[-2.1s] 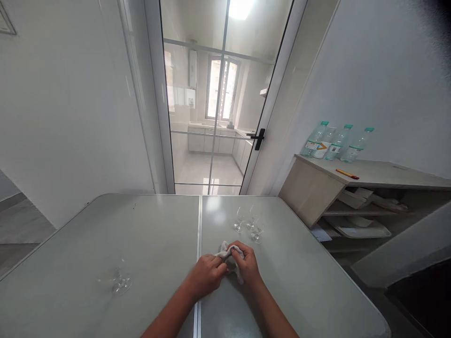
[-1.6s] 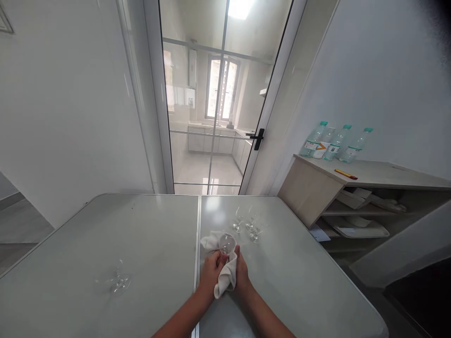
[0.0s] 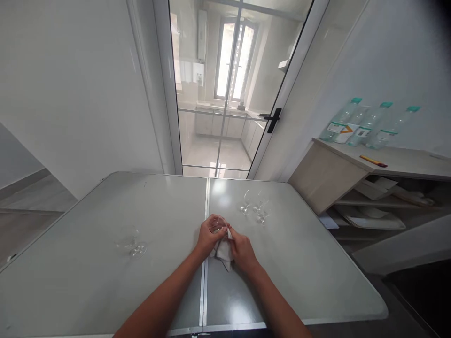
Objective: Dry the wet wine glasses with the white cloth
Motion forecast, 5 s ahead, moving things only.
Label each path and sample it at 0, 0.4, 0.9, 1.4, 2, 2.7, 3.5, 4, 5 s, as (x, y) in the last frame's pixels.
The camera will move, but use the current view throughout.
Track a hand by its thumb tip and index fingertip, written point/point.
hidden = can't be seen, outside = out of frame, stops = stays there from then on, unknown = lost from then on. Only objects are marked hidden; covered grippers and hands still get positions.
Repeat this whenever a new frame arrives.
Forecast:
white cloth: (224, 251) (226, 254) (221, 253) (233, 253) (224, 244) (224, 242) (244, 242) (256, 274) (220, 257)
clear wine glass: (218, 227) (218, 235) (232, 245) (224, 236) (221, 227) (225, 223) (251, 215) stops
clear wine glass: (132, 244) (132, 244) (132, 244) (132, 244) (132, 244) (132, 244) (132, 244) (132, 244) (213, 260)
left hand: (228, 229)/(223, 223) (231, 241)/(224, 225) (239, 252)/(238, 235) (237, 242)/(231, 226) (233, 231)/(224, 218) (230, 227)/(219, 208) (221, 220)/(222, 222) (136, 247)/(108, 251) (205, 273)/(201, 267)
right hand: (228, 238)/(223, 231) (232, 232)/(225, 230) (225, 240)/(224, 237) (230, 234)/(231, 232) (226, 253)/(218, 246) (230, 250)/(225, 231) (248, 246)/(244, 233) (254, 261)/(252, 264) (227, 264)/(219, 232)

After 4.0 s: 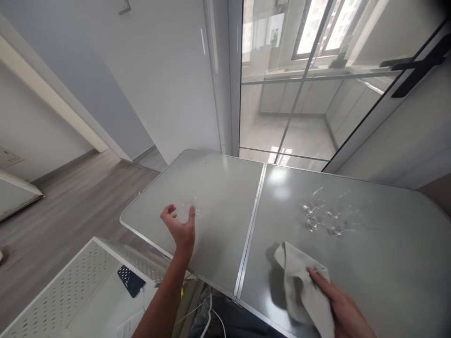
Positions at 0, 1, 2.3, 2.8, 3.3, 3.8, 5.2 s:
white cloth: (304, 286) (259, 247) hidden (264, 256) (260, 253) (282, 233) (332, 331)
clear wine glass: (189, 208) (253, 246) (257, 252) (262, 257) (259, 257) (270, 265) (308, 286)
left hand: (190, 209)/(174, 205) (242, 253)/(239, 246) (259, 261)/(253, 272) (263, 266)/(257, 280) (261, 268)/(254, 275) (262, 268)/(255, 290) (298, 299)/(293, 289)
right hand: (305, 272)/(301, 273) (266, 258)/(264, 222) unknown

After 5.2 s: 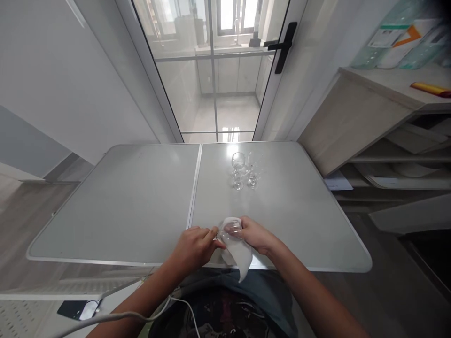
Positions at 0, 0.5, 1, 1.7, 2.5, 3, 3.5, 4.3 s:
white cloth: (238, 250) (225, 247) (220, 220) (224, 231) (215, 219) (219, 195) (216, 204) (211, 210)
clear wine glass: (231, 230) (227, 252) (213, 226) (216, 243) (205, 210) (206, 198) (201, 198) (197, 199)
left hand: (221, 241)/(219, 237) (220, 253)/(216, 258) (213, 233)/(197, 248) (211, 245)/(214, 264) (203, 219)/(212, 228) (214, 204)/(212, 204) (213, 198)/(204, 191) (206, 198)/(197, 189)
right hand: (223, 229)/(228, 236) (236, 244)/(224, 247) (229, 225)/(223, 204) (227, 242)/(218, 239) (215, 222)/(217, 211) (215, 202)/(220, 191) (208, 211)/(208, 207) (208, 221)/(203, 204)

